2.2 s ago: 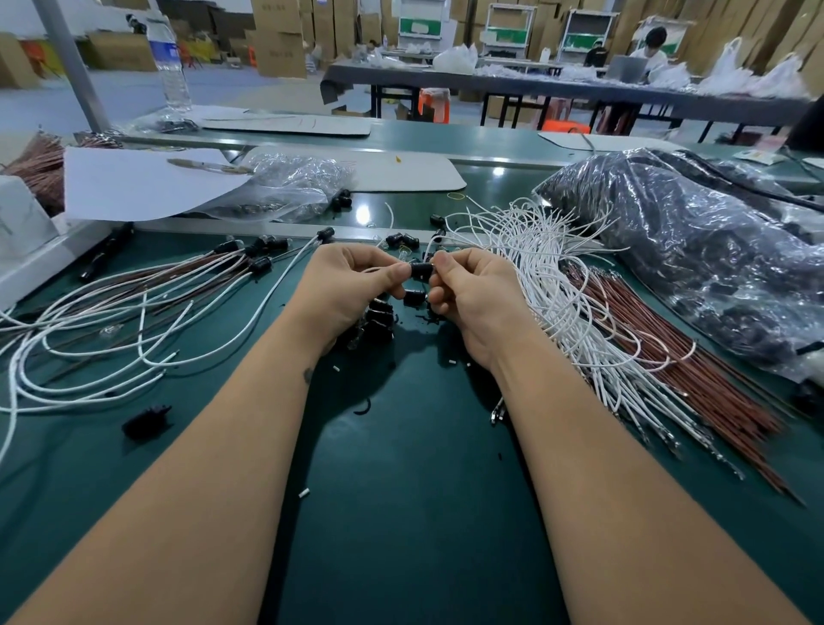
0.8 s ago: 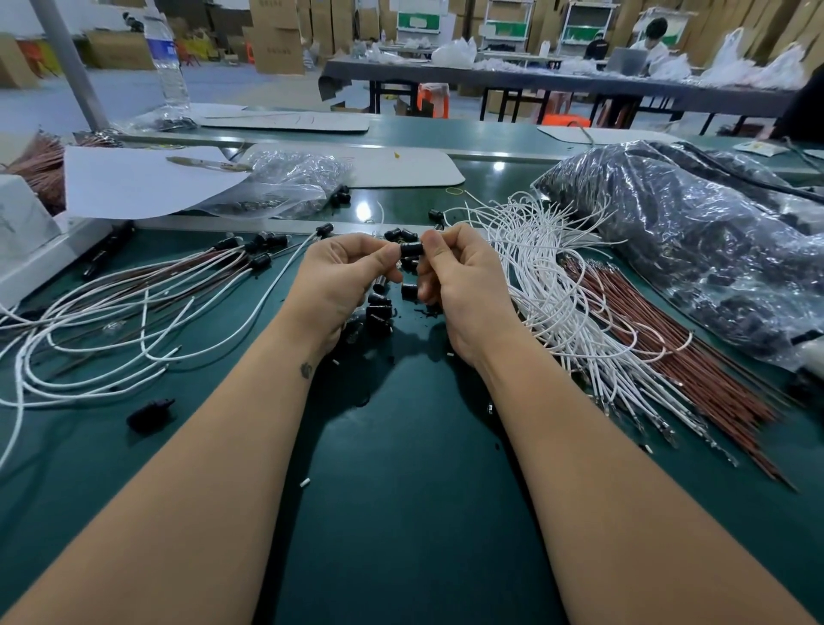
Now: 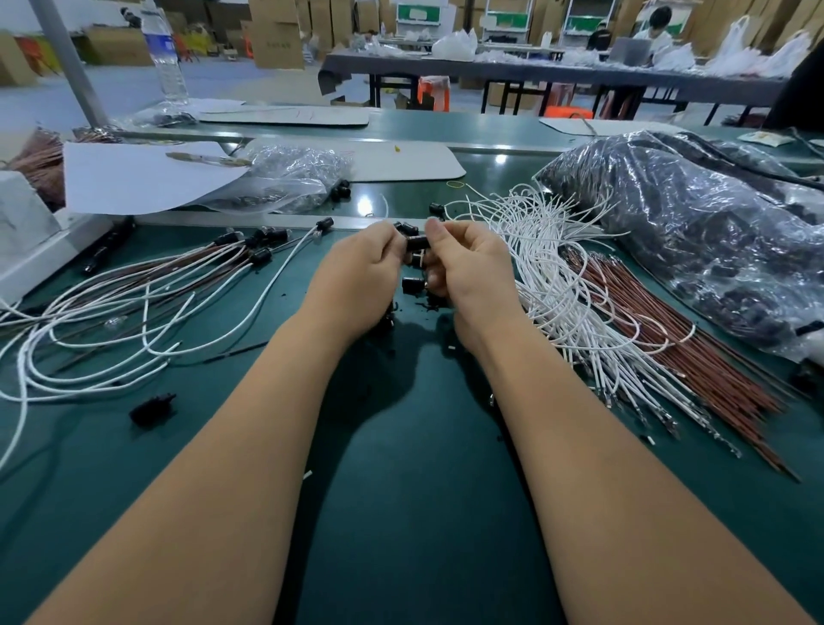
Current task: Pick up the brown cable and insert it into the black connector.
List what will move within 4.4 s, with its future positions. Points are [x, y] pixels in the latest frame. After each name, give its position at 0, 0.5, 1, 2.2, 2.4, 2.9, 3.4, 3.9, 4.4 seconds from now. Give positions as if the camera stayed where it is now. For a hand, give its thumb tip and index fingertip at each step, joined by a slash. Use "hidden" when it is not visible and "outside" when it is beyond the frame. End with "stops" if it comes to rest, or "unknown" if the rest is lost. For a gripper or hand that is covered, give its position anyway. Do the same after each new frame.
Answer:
black connector: [417, 242] [421, 242] [388, 228] [414, 249] [416, 246] [414, 256] [414, 253] [411, 254] [438, 223]
white cable: hidden hidden [273, 282] [287, 265] [283, 264] [278, 273] [277, 275] [279, 277] [315, 234]
brown cable: [242, 349] [234, 347] [220, 365] [236, 358] [232, 356] [218, 353] [222, 354] [230, 353] [301, 302]
left hand: [398, 236]/[400, 263] [403, 226]/[408, 263] [372, 214]/[385, 252] [404, 236]/[411, 262] [406, 235]/[410, 260] [398, 250]/[405, 266] [399, 253]/[405, 268] [398, 253]/[406, 265] [400, 241]/[415, 249]
right hand: [427, 222]/[428, 237] [434, 225]/[430, 244] [454, 224]/[451, 230] [433, 227]/[429, 232] [425, 230]/[420, 232] [425, 244]/[424, 252] [424, 242]/[433, 254] [421, 240]/[429, 255] [446, 219]/[438, 214]

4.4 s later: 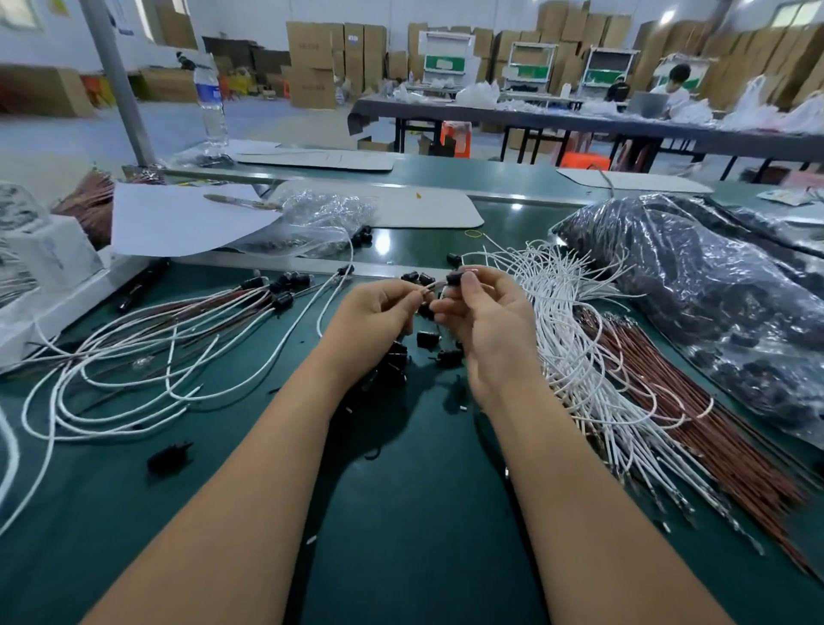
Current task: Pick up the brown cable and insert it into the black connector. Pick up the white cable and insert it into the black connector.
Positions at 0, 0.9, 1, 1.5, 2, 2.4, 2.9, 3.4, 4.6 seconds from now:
black connector: [456, 277] [486, 242] [490, 238] [510, 215] [516, 218] [432, 243] [345, 270] stops
white cable: [337, 286] [448, 271] [446, 264] [441, 218] [349, 226] [197, 308] [220, 329] [220, 329] hidden
brown cable: [320, 351] [445, 270] [443, 264] [446, 216] [386, 251] [214, 317] hidden hidden hidden
white cable: hidden hidden hidden hidden hidden hidden [484, 273] hidden [443, 284]
left hand: [419, 294]/[432, 302] [426, 285]/[425, 297] [423, 270]/[424, 281] [422, 222]/[420, 243] [241, 233]/[257, 241] [110, 347]/[136, 320] [410, 314]/[426, 289] [450, 289]/[459, 295] [426, 295]/[429, 275]
right hand: [464, 276]/[457, 271] [469, 276]/[459, 287] [482, 276]/[471, 273] [458, 195]/[444, 199] [462, 193]/[451, 195] [314, 271]/[302, 276] [504, 291]/[486, 282] [479, 305]/[454, 268] [465, 287]/[445, 287]

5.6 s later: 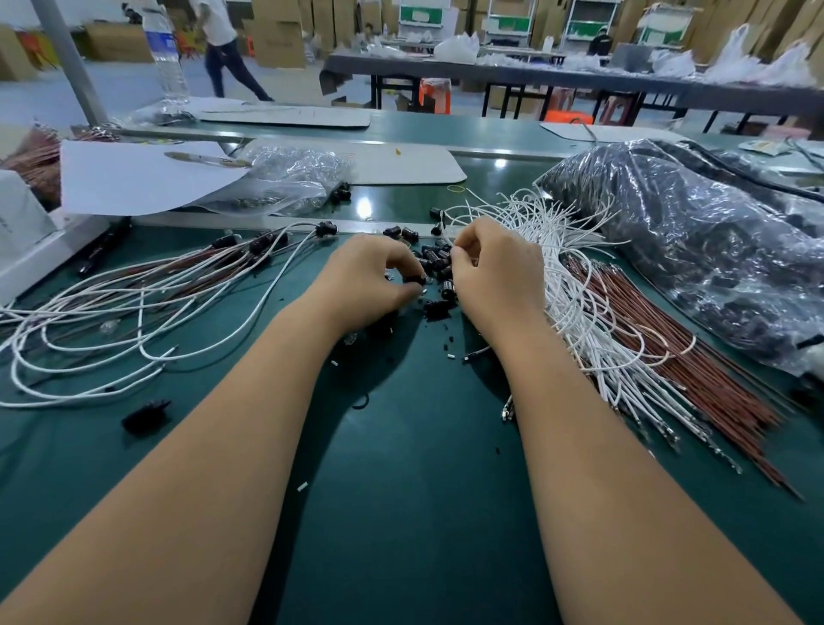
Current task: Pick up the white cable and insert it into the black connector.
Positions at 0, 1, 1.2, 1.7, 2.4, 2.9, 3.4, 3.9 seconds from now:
black connector: [413, 280] [392, 230] [402, 225] [405, 236] [420, 250] [421, 246] [464, 232] [480, 240]
white cable: [471, 353] [416, 246] [423, 240] [429, 252] [457, 352] [455, 354] [402, 240] [419, 232]
left hand: [420, 286]/[423, 273] [382, 224]/[386, 219] [391, 229]/[390, 226] [390, 235]/[399, 226] [411, 258]/[411, 244] [397, 244]/[409, 236] [335, 236]/[352, 203] [357, 214]/[355, 221]
right hand: [463, 243]/[453, 246] [439, 255]/[428, 256] [440, 247]/[434, 249] [433, 250]/[421, 252] [441, 247]/[430, 215] [419, 251]/[414, 240] [467, 230]/[468, 220] [482, 241]/[484, 233]

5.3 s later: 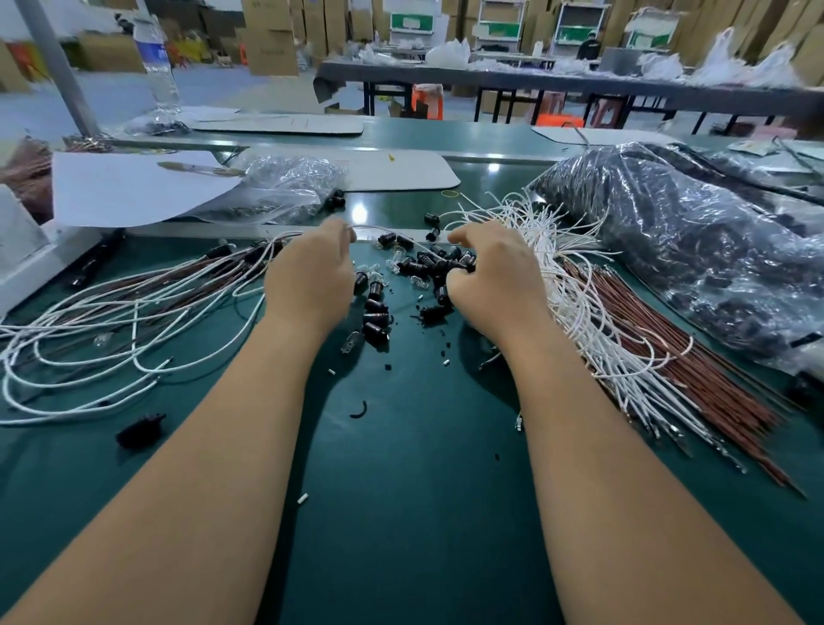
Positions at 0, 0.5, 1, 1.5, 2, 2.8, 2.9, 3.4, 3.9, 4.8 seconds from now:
black connector: hidden [452, 271] [424, 258] [427, 249] [420, 259] [407, 250] [408, 251] [416, 254] stops
white cable: [380, 229] [369, 225] [363, 204] [403, 242] [245, 286] stops
left hand: [333, 229]/[341, 237] [318, 220]/[331, 235] [311, 221]/[314, 252] [371, 247]/[395, 171] [398, 256]/[407, 251] [388, 246]/[395, 249] [391, 248]/[397, 249] [404, 261]/[407, 260] [406, 259]/[402, 261] [405, 255]/[412, 253]
right hand: [464, 271]/[450, 235] [433, 271]/[433, 258] [419, 264]/[422, 243] [435, 253]/[428, 244] [422, 261]/[416, 256] [433, 246]/[426, 250] [436, 245]/[430, 250] [431, 246]/[429, 253] [432, 243]/[421, 243] [431, 244]/[427, 243]

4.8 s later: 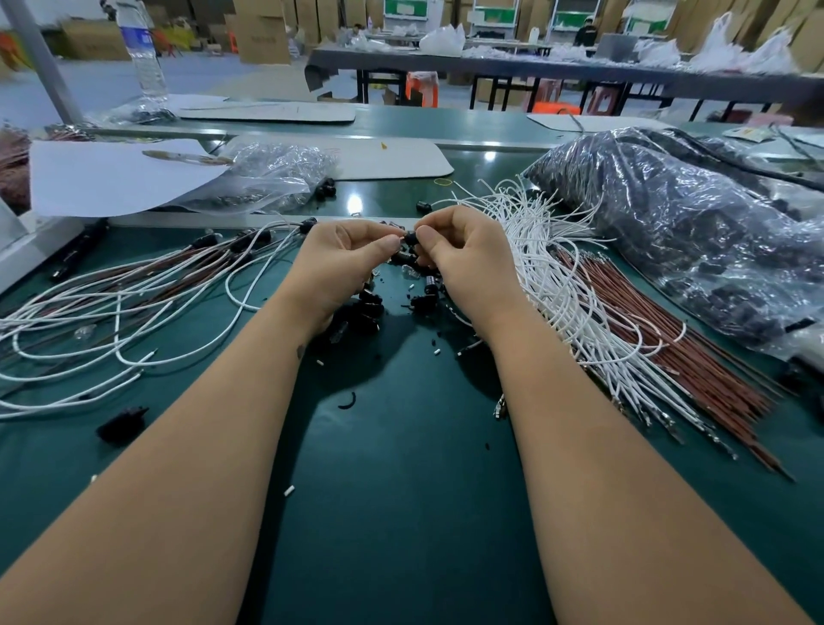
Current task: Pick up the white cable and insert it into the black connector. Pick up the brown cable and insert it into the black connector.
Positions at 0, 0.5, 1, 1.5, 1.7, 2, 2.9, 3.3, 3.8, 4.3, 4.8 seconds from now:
black connector: [409, 240] [411, 242] [528, 279] [530, 277] [490, 218] [375, 172] [383, 223] [394, 236] [396, 238] [397, 234] [418, 240]
white cable: [229, 281] [222, 297] [313, 314] [318, 319] [301, 326] [223, 321] [208, 326] [207, 327] [208, 328] [209, 325] [216, 324]
brown cable: hidden hidden hidden [604, 239] [534, 166] [482, 168] [468, 220] [538, 194] [517, 198] [497, 221] [477, 224]
left hand: [396, 243]/[403, 241] [399, 236]/[399, 242] [510, 271]/[509, 279] [512, 272]/[515, 280] [476, 218]/[478, 227] [354, 177]/[355, 183] [369, 219]/[372, 229] [379, 236]/[386, 247] [382, 234]/[387, 245] [379, 229]/[385, 237] [400, 252]/[409, 244]
right hand: [422, 232]/[418, 230] [517, 193]/[501, 197] [634, 291]/[638, 289] [664, 230]/[648, 227] [585, 170]/[569, 161] [487, 171]/[483, 155] [451, 223]/[443, 221] [480, 208]/[472, 201] [439, 223]/[430, 222] [427, 237]/[423, 229] [400, 247]/[403, 245]

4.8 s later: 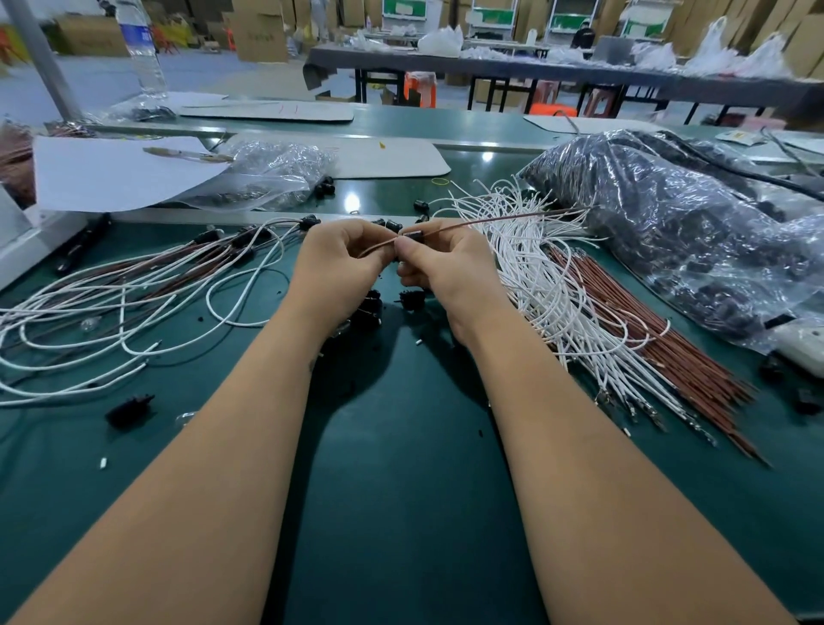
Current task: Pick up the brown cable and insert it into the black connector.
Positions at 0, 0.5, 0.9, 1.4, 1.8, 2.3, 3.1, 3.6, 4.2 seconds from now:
black connector: [413, 237] [429, 226] [423, 225] [400, 234] [404, 238] [398, 233] [405, 235] [406, 234] [399, 232]
white cable: [216, 317] [228, 303] [224, 306] [215, 310] stops
brown cable: [470, 223] [443, 229] [399, 230] [378, 240] [379, 243] [372, 243] [259, 317] [260, 313] [256, 310]
left hand: [396, 249]/[404, 241] [365, 252]/[367, 218] [372, 224]/[377, 227] [383, 235]/[383, 235] [384, 237]/[388, 233] [382, 238]/[381, 245] [390, 246]/[390, 259] [393, 245]/[391, 258] [391, 244]/[401, 248]
right hand: [395, 244]/[399, 242] [409, 232]/[413, 227] [408, 233]/[412, 229] [406, 225]/[411, 230] [428, 224]/[428, 228] [440, 221]/[423, 223] [424, 227]/[421, 224] [425, 226]/[418, 228] [402, 236]/[401, 230]

